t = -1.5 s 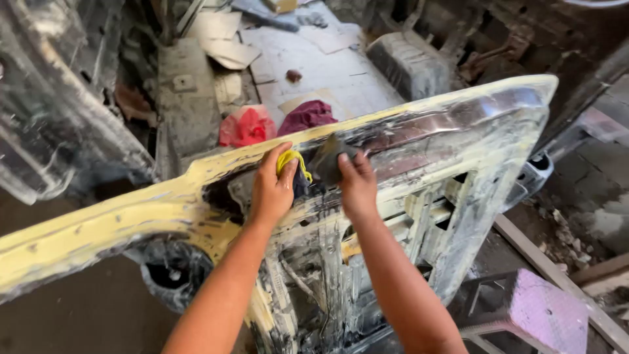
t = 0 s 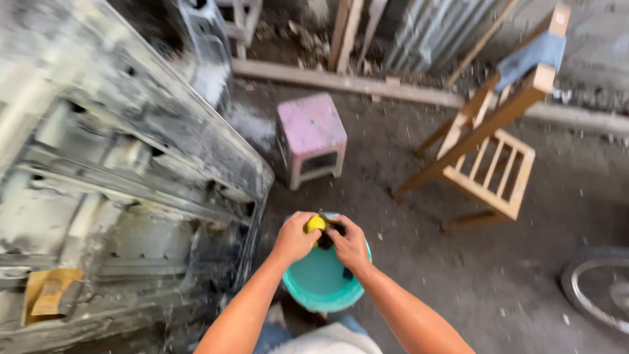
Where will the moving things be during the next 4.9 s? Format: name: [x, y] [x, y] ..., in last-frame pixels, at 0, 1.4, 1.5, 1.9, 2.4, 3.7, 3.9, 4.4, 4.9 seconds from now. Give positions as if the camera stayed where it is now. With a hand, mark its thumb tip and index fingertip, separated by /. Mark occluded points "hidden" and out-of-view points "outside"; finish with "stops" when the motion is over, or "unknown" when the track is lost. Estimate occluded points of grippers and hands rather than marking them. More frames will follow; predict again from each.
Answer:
yellow and dark blue rag: [316, 228] [333, 237] [334, 237] [336, 233] [333, 223] [341, 234] [340, 219] [343, 231] [336, 242]
yellow-backed sandpaper piece: [333, 227] [348, 235] [349, 236] hidden hidden [326, 236] [316, 224] [324, 217] [340, 224]
left hand: [317, 230]/[316, 215] [328, 232]/[327, 233] [330, 232]/[328, 230] [328, 226]/[328, 229] [332, 222]/[335, 230] [320, 225]/[319, 227] [316, 219]/[319, 225] [326, 212]/[325, 209] [319, 216]/[330, 222]
right hand: [329, 226]/[326, 220] [340, 237]/[342, 232] [342, 235]/[343, 232] [339, 234]/[344, 229] [333, 237]/[333, 232] [342, 236]/[342, 231] [344, 229]/[347, 226] [348, 223]/[349, 224] [346, 222]/[339, 220]

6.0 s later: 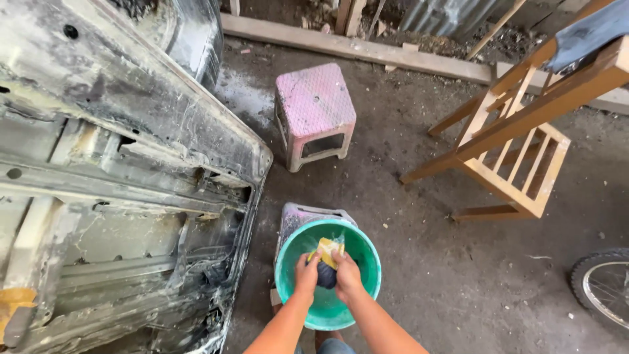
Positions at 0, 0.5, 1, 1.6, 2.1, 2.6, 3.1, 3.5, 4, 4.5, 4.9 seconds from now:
yellow and dark blue rag: [324, 272] [318, 260] [336, 265] [287, 234] outside outside outside outside outside outside outside
yellow-backed sandpaper piece: [329, 251] [341, 246] [356, 251] [310, 224] outside outside outside outside outside outside outside
left hand: [319, 250]/[313, 252] [325, 260]/[318, 253] [349, 255]/[339, 251] [302, 231]/[288, 226] outside outside outside outside outside outside outside
right hand: [336, 248]/[329, 245] [345, 244]/[345, 245] [354, 254]/[352, 246] [310, 231]/[310, 224] outside outside outside outside outside outside outside

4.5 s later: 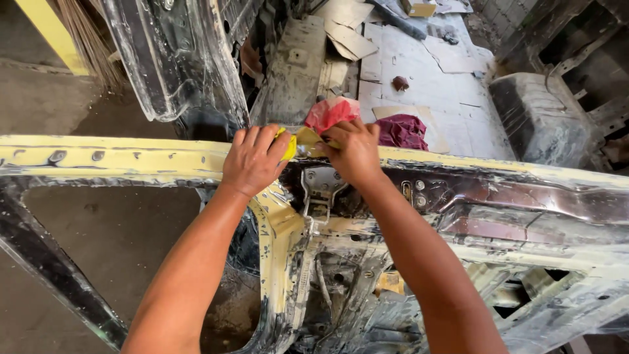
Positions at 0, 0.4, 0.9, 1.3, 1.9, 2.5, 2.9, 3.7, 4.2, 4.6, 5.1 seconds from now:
yellow and dark blue rag: [286, 145] [272, 146] [270, 146] [270, 148] [280, 144] [469, 156] [302, 131] [277, 144] [273, 144] stops
yellow-backed sandpaper piece: [314, 142] [326, 143] [331, 142] [361, 144] [414, 146] [485, 149] [432, 149] [307, 141] [328, 141] [363, 143] [305, 136]
left hand: [285, 160]/[288, 132] [275, 159]/[272, 132] [272, 158]/[269, 133] [273, 158]/[269, 132] [280, 155]/[281, 128] [460, 163]/[466, 145] [298, 152]/[307, 132] [276, 162]/[277, 133] [275, 157]/[271, 129] stops
right hand: [318, 148]/[327, 138] [335, 148]/[340, 135] [335, 148]/[344, 130] [366, 150]/[377, 130] [419, 150]/[431, 131] [477, 147]/[483, 145] [434, 151]/[443, 142] [315, 144]/[317, 126] [330, 147]/[339, 121] [365, 150]/[378, 123] [308, 145]/[315, 114]

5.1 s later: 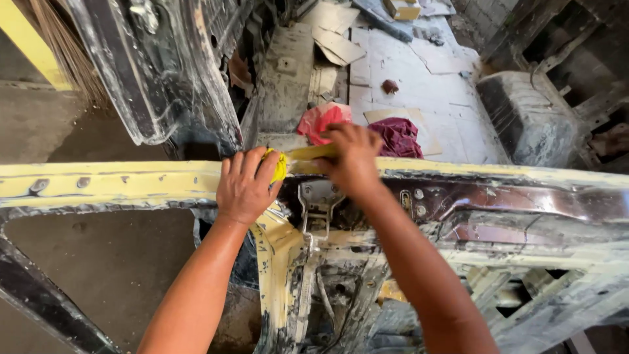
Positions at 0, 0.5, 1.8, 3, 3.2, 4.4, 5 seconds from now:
yellow and dark blue rag: [277, 165] [276, 165] [277, 163] [280, 159] [278, 159] [237, 174] [234, 173]
yellow-backed sandpaper piece: [312, 157] [300, 161] [345, 158] [368, 158] [374, 157] [353, 160] [277, 159]
left hand: [278, 181]/[278, 154] [277, 179]/[274, 151] [282, 175]/[276, 148] [284, 163]/[276, 144] [281, 167]/[277, 142] [248, 183]/[234, 157] [244, 179]/[229, 164]
right hand: [315, 167]/[321, 135] [299, 171]/[308, 133] [345, 164]/[352, 144] [368, 160]/[373, 146] [375, 161]/[379, 146] [350, 164]/[361, 150] [275, 165]/[279, 146]

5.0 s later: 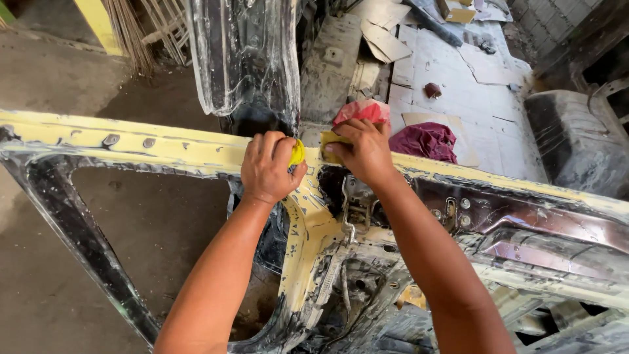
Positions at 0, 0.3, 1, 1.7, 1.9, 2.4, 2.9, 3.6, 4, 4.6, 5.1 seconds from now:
yellow and dark blue rag: [296, 153] [298, 155] [294, 153] [267, 143] [266, 140] [267, 144] [264, 144] [264, 145] [263, 145] [269, 144] [272, 145]
yellow-backed sandpaper piece: [334, 147] [346, 151] [333, 151] [314, 140] [330, 138] [312, 143] [319, 144] [326, 141] [325, 140] [378, 148] [476, 172]
left hand: [303, 160]/[294, 144] [305, 161]/[295, 143] [303, 162]/[292, 140] [276, 146]/[263, 130] [276, 145]/[263, 129] [276, 148]/[263, 131] [274, 148]/[261, 131] [273, 147]/[260, 131] [272, 149]/[258, 131] [276, 148]/[264, 132] [279, 147]/[269, 133]
right hand: [332, 152]/[338, 134] [338, 154]/[344, 134] [320, 158]/[335, 128] [306, 163]/[294, 143] [323, 166]/[310, 144] [305, 162]/[293, 144] [318, 163]/[306, 145] [318, 164]/[304, 144] [313, 161]/[300, 144] [369, 169]/[357, 141] [448, 179]/[444, 160]

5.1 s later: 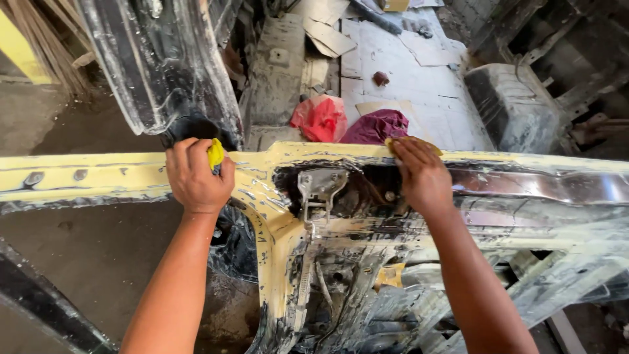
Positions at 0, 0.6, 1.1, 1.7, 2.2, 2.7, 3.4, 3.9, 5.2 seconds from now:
yellow and dark blue rag: [215, 153] [370, 145] [407, 144] [305, 142] [293, 156] [294, 156] [291, 157] [283, 155] [282, 154]
yellow-backed sandpaper piece: [414, 147] [481, 141] [485, 145] [391, 150] [417, 153] [345, 150] [339, 149] [326, 155] [367, 152]
left hand: [223, 154]/[208, 142] [362, 149]/[369, 134] [402, 152]/[407, 137] [304, 153]/[304, 130] [294, 167]/[293, 142] [294, 168]/[293, 143] [292, 169]/[289, 142] [287, 158]/[277, 139] [288, 156]/[277, 138]
right hand: [391, 158]/[384, 140] [454, 147]/[452, 133] [468, 147]/[472, 133] [383, 173]/[375, 157] [400, 167]/[392, 156] [331, 167]/[324, 152] [323, 169]/[315, 154] [305, 174]/[295, 160] [354, 165]/[350, 156]

